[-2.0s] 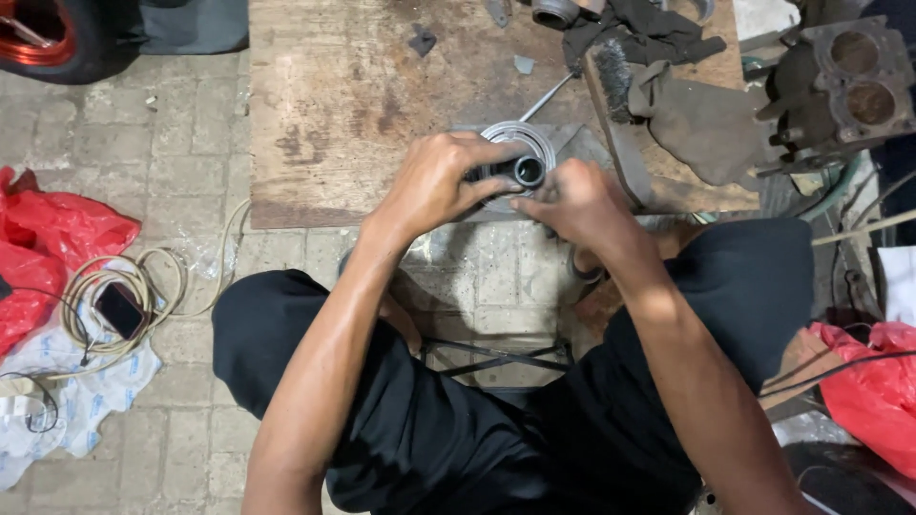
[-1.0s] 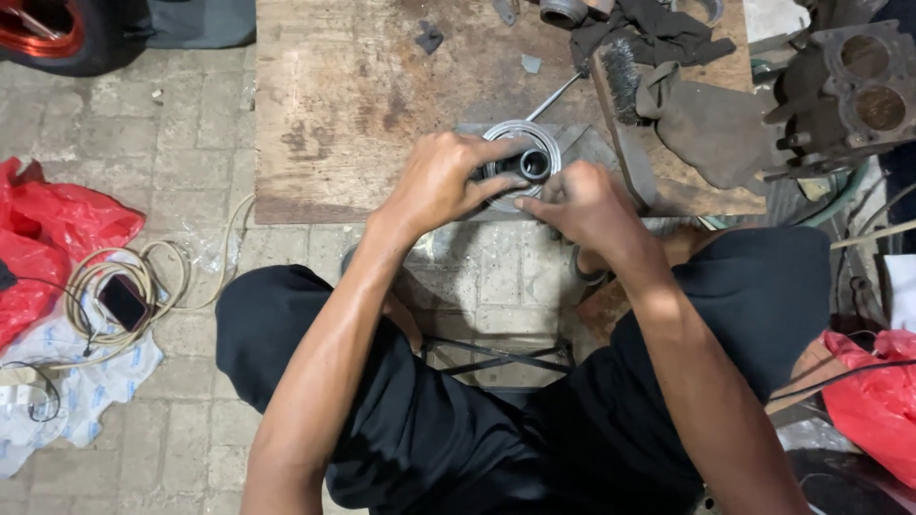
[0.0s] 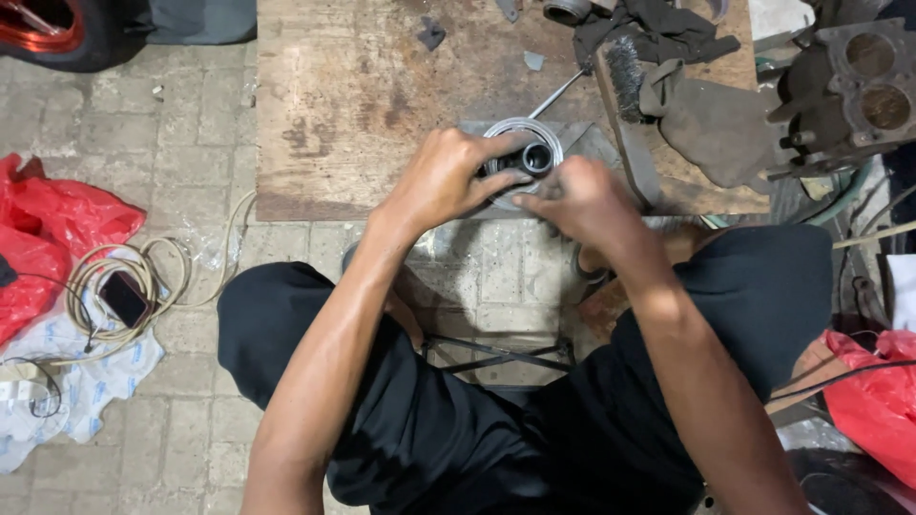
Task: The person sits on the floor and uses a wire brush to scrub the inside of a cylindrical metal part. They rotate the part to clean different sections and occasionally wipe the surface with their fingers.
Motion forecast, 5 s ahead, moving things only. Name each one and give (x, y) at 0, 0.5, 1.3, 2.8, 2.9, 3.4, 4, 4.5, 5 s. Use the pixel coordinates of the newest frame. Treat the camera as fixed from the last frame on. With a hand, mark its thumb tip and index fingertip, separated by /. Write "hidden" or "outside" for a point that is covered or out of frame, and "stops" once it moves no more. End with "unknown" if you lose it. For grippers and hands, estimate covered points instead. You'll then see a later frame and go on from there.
small gray sandpaper piece: (548, 189) (539, 190) (531, 190) (542, 194) (529, 195) (532, 196) (530, 195) (534, 197) (542, 198)
right hand: (523, 205)/(541, 216) (514, 205)/(534, 211) (510, 198)/(525, 191) (513, 212)/(538, 211) (500, 197)/(521, 193) (500, 200)/(514, 192) (500, 192)/(516, 193) (500, 209)/(519, 210) (510, 211)/(541, 211)

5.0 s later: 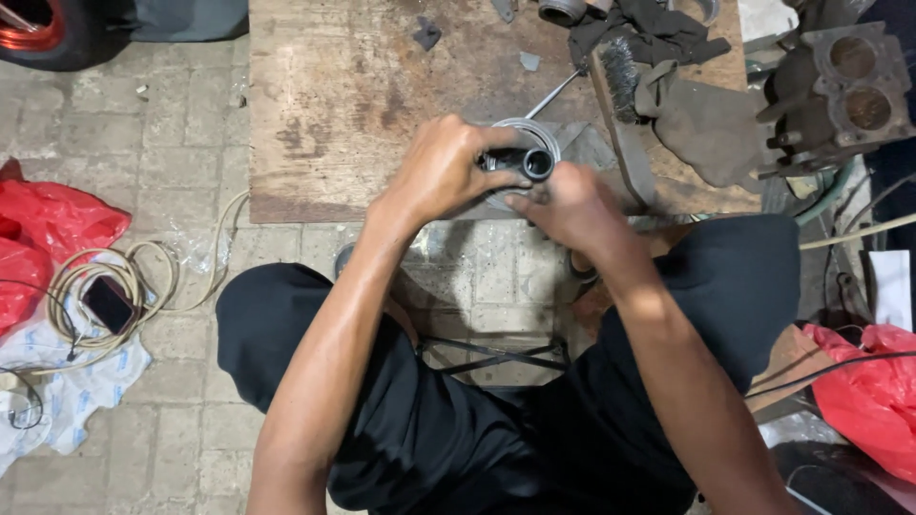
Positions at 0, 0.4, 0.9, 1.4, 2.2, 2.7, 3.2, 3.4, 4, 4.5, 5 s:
right hand: (507, 208)/(537, 208) (520, 207)/(544, 215) (530, 204)/(550, 213) (525, 208)/(548, 216) (492, 203)/(524, 193) (520, 209)/(553, 197) (516, 211)/(549, 205) (499, 208)/(543, 194) (503, 210)/(546, 195) (502, 200)/(521, 198) (500, 197)/(516, 188)

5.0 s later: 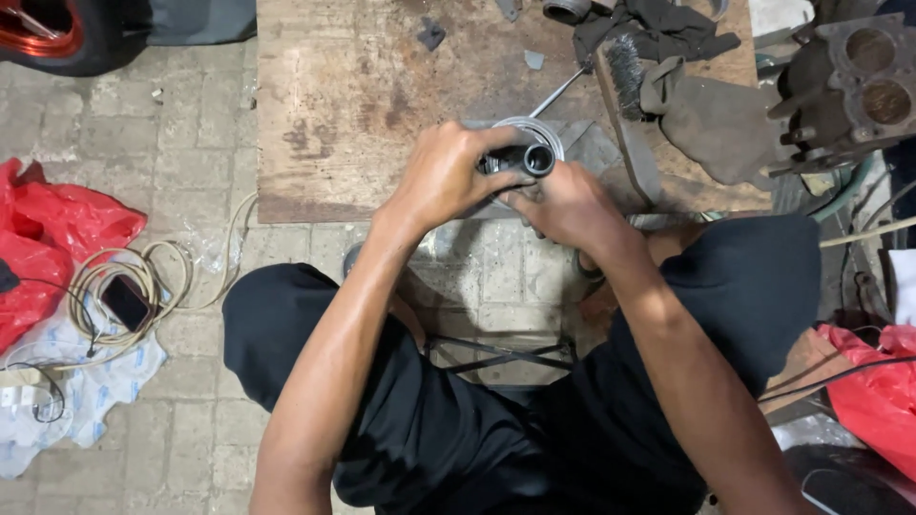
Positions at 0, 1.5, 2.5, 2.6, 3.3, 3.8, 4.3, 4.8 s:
small gray sandpaper piece: (531, 193) (525, 195) (553, 182) (535, 186) (563, 176) (553, 180) stops
right hand: (503, 197)/(519, 188) (503, 199)/(521, 195) (531, 203)/(549, 207) (509, 200)/(527, 187) (537, 198)/(558, 186) (527, 199)/(551, 164) (537, 196)/(551, 174) (537, 190)/(555, 169)

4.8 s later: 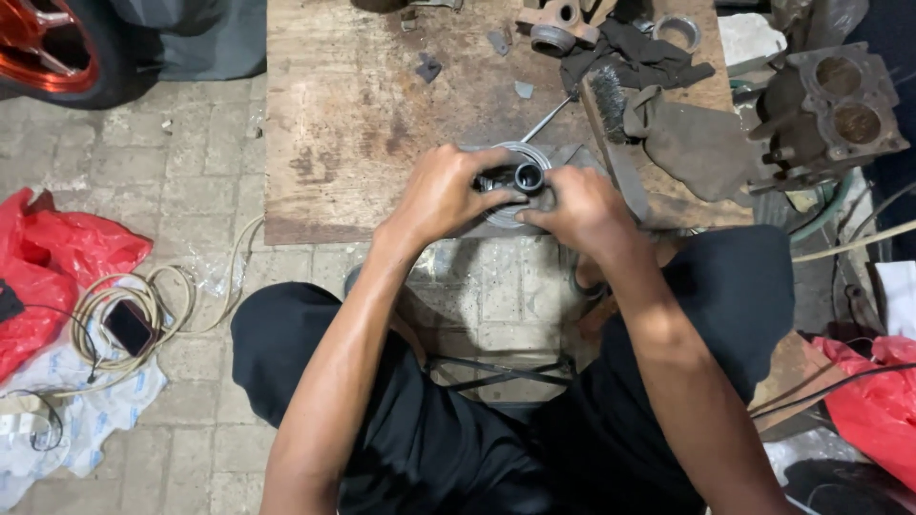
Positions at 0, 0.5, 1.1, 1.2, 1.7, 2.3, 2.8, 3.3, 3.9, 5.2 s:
small gray sandpaper piece: (544, 200) (550, 206) (603, 174) (588, 183) (553, 221) (564, 202) (557, 205) (543, 210) (555, 204) (534, 223)
right hand: (528, 209)/(545, 189) (534, 219)/(548, 183) (601, 196)/(592, 183) (585, 203)/(575, 189) (546, 235)/(548, 219) (549, 216)/(566, 205) (538, 223)/(566, 230) (524, 223)/(560, 225) (536, 222)/(554, 227) (517, 236)/(550, 248)

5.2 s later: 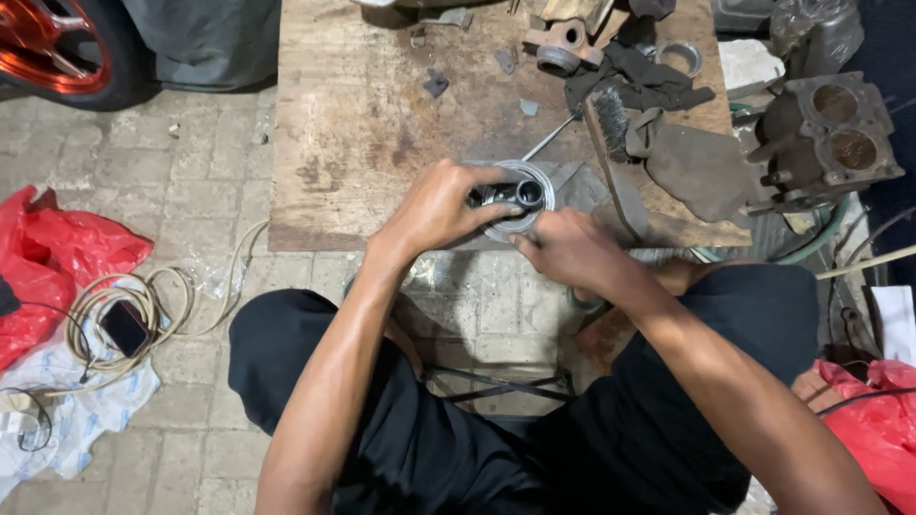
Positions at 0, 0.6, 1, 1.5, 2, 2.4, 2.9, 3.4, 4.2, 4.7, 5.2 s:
small gray sandpaper piece: (531, 236) (518, 232) (509, 230) (508, 228) (495, 227) (515, 234) (528, 237) (519, 232) (524, 239) (524, 237) (526, 227)
left hand: (507, 214)/(516, 187) (505, 213)/(514, 185) (501, 214)/(510, 185) (507, 213)/(515, 187) (507, 211)/(512, 186) (506, 209)/(514, 184) (508, 208)/(512, 181) (505, 209)/(512, 182) (502, 211)/(511, 184) (507, 213)/(511, 181) (533, 212)/(541, 181)
right hand: (513, 248)/(546, 261) (509, 245)/(539, 266) (504, 244)/(535, 263) (502, 241)/(530, 264) (488, 235)/(519, 249) (506, 247)/(536, 264) (515, 244)/(542, 269) (506, 249)/(538, 266) (513, 246)/(539, 281) (512, 243)/(542, 258) (522, 238)/(548, 250)

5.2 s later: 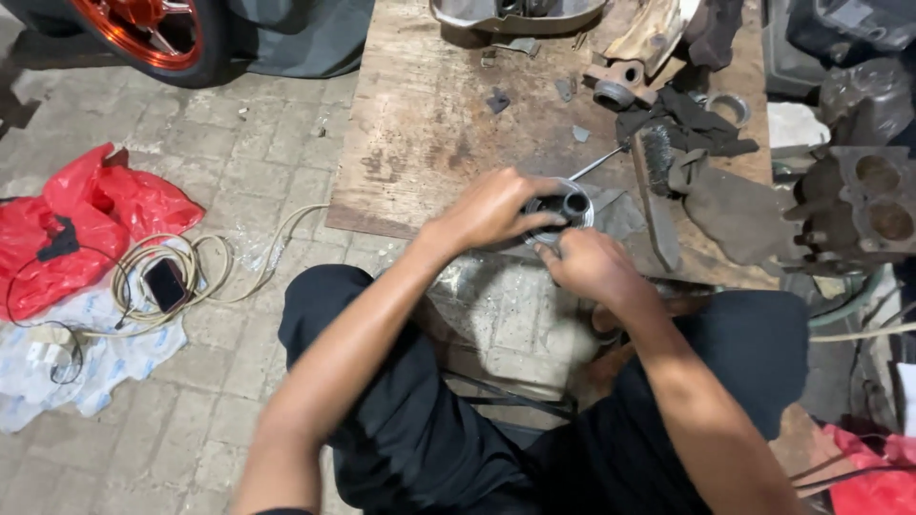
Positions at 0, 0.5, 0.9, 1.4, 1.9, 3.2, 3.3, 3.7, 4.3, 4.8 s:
round metal pulley part with tubular hub: (564, 207) (564, 221) (569, 214) (572, 217) (570, 217) (542, 219) (541, 220) (542, 223) (566, 217) (570, 215)
small gray sandpaper piece: (550, 245) (565, 263) (563, 258) (562, 259) (571, 255) (549, 244) stops
left hand: (558, 226)/(569, 200) (544, 243)/(573, 196) (557, 236)/(579, 182) (565, 236)/(585, 188) (564, 236)/(583, 185) (567, 204)/(572, 209) (570, 201)/(570, 209) (570, 210)/(564, 217) (571, 209)/(576, 199) (572, 215)/(573, 207)
right hand: (545, 254)/(567, 270) (557, 266)/(576, 294) (556, 260)/(578, 278) (553, 264)/(577, 276) (558, 262)/(578, 265) (532, 258)/(547, 270) (528, 254)/(542, 271) (531, 254)/(543, 263) (532, 255)/(548, 260) (534, 259)/(552, 258)

